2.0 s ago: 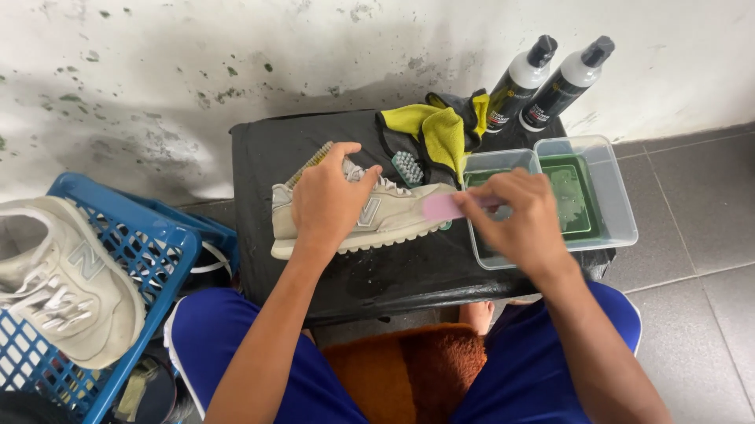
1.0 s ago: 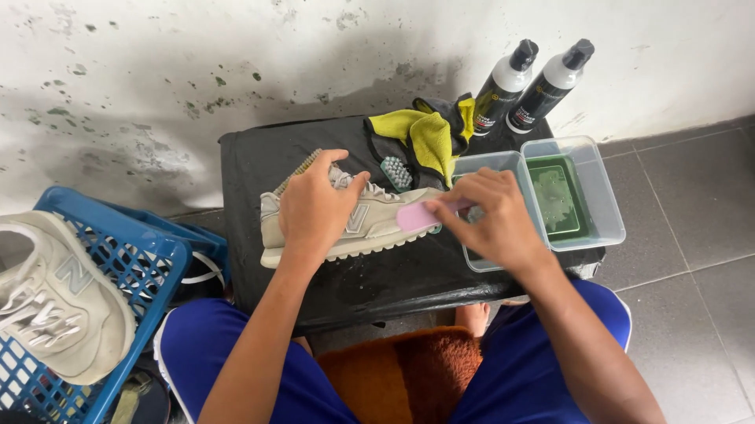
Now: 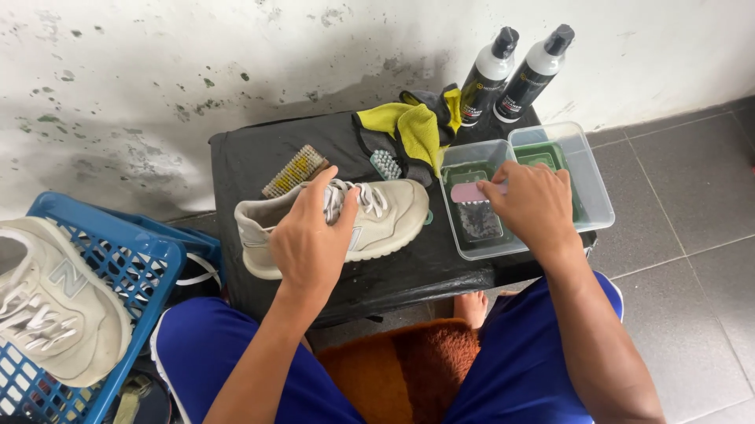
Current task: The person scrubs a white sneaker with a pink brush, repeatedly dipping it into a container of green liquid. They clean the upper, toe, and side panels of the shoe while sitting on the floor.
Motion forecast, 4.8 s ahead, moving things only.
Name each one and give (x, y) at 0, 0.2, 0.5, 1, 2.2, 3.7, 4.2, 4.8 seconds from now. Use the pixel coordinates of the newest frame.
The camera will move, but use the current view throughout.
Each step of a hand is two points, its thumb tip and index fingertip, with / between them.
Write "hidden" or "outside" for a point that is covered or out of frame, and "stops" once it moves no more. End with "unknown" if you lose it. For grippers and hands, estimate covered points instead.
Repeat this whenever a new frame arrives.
pink brush: (481, 191) (478, 180) (446, 206) (447, 200) (432, 221) (441, 207) (422, 227) (443, 206)
left hand: (355, 191)/(329, 170) (351, 193)/(324, 172) (354, 202)/(319, 180) (350, 199)/(330, 187) stops
right hand: (480, 184)/(499, 188) (480, 175)/(498, 177) (445, 205)/(461, 200) (446, 198)/(467, 194) (431, 221)/(451, 216) (441, 205)/(459, 197) (420, 226)/(439, 221) (440, 207)/(460, 198)

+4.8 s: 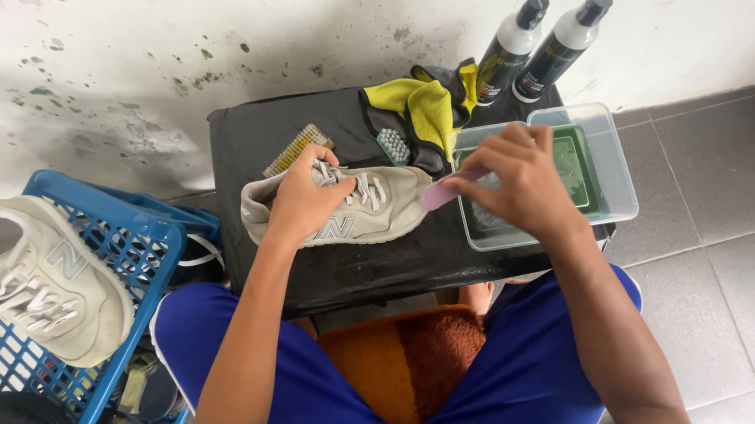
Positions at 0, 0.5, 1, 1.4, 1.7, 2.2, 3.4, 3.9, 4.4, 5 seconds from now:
pink brush: (451, 188) (458, 191) (436, 206) (423, 218) (442, 198) (495, 155) (436, 217) (448, 189) (446, 200) (441, 209)
right hand: (447, 190)/(469, 180) (455, 191)/(477, 184) (432, 207)/(452, 196) (419, 220)/(440, 207) (437, 198)/(456, 188) (497, 152)/(517, 148) (430, 216)/(451, 206) (443, 189)/(462, 180) (441, 194)/(456, 183) (436, 208)/(454, 197)

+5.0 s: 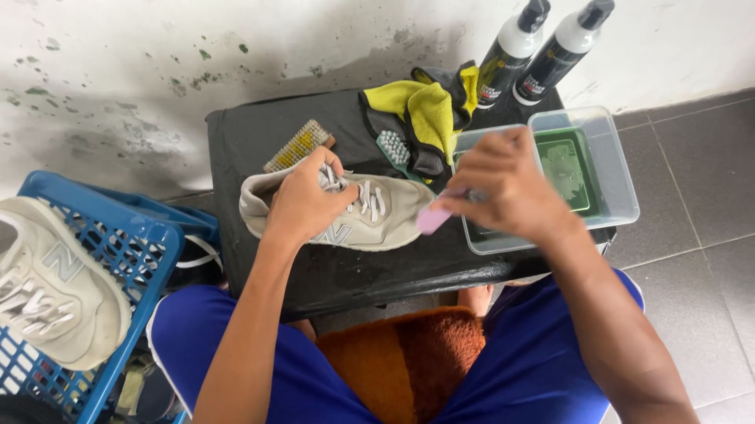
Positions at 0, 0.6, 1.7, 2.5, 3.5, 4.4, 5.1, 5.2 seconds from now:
pink brush: (444, 208) (494, 177) (445, 218) (446, 213) (453, 189) (421, 237) (427, 234) (444, 210)
right hand: (439, 208)/(456, 197) (485, 173)/(514, 172) (440, 220)/(460, 204) (444, 212)/(460, 197) (449, 188)/(472, 177) (415, 235)/(436, 222) (419, 236)/(440, 223) (441, 212)/(461, 197)

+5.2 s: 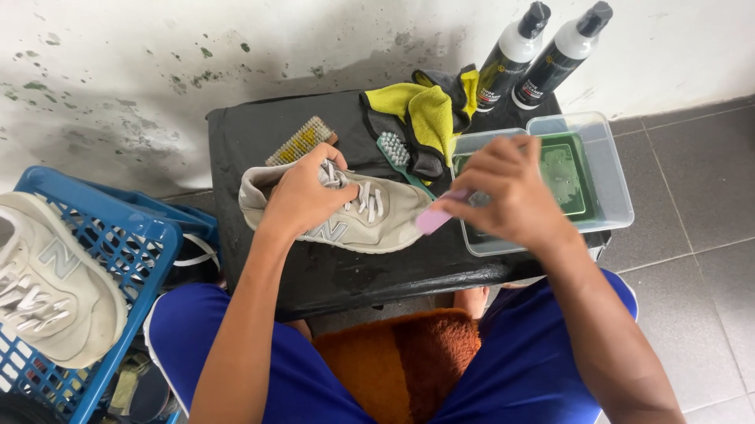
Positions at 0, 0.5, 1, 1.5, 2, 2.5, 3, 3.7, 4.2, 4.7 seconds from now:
pink brush: (444, 210) (425, 225) (423, 227) (448, 190) (422, 229) (440, 202) (438, 208) (437, 213) (437, 218) (456, 187)
right hand: (440, 211)/(461, 197) (419, 226)/(443, 214) (417, 225)/(440, 214) (445, 190)/(469, 180) (416, 226)/(440, 215) (435, 202)/(461, 195) (434, 208)/(462, 202) (433, 212)/(458, 205) (432, 215)/(457, 208) (450, 184)/(474, 182)

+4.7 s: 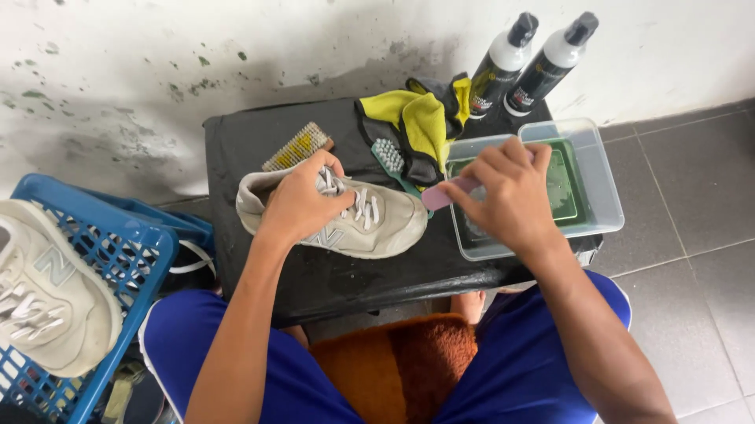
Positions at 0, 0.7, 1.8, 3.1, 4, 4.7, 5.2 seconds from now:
pink brush: (451, 191) (451, 195) (433, 196) (431, 203) (442, 217) (429, 203) (434, 216)
left hand: (352, 198)/(336, 180) (347, 194)/(331, 175) (358, 181)/(331, 196) (358, 179)/(330, 197) (359, 179)/(331, 194) stops
right hand: (445, 189)/(468, 186) (462, 207)/(465, 189) (437, 205)/(441, 200) (436, 226)/(439, 199) (444, 246)/(448, 216) (438, 240)/(437, 199) (440, 255)/(443, 216)

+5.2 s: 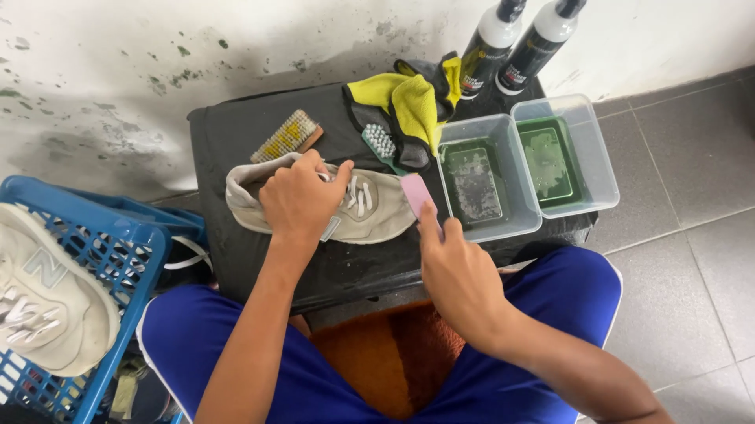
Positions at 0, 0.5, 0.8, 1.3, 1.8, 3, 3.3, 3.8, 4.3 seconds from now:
white sneaker: (321, 205) (322, 208) (322, 207) (322, 210) (324, 210) (322, 209) (322, 207) (321, 203) (336, 213)
pink brush: (422, 204) (431, 206) (429, 209) (417, 212) (418, 183) (418, 187) (484, 169) (477, 172) (477, 168)
wooden brush with yellow and white bristles: (288, 138) (288, 138) (288, 138) (288, 138) (288, 138) (288, 138) (288, 138) (288, 138) (316, 112)
left hand: (348, 166)/(320, 182) (347, 168)/(319, 184) (348, 166)/(319, 184) (346, 171)/(318, 187) (348, 170)/(320, 185) (347, 171)/(319, 185) (345, 165)/(320, 181) (318, 171)/(288, 148) (314, 199)/(295, 156)
right hand: (430, 243)/(431, 204) (438, 242)/(443, 203) (441, 257)/(440, 208) (432, 255)/(429, 212) (433, 207)/(423, 176) (422, 196)/(422, 184) (482, 169)/(486, 163) (477, 179)/(479, 157) (471, 174)/(479, 157)

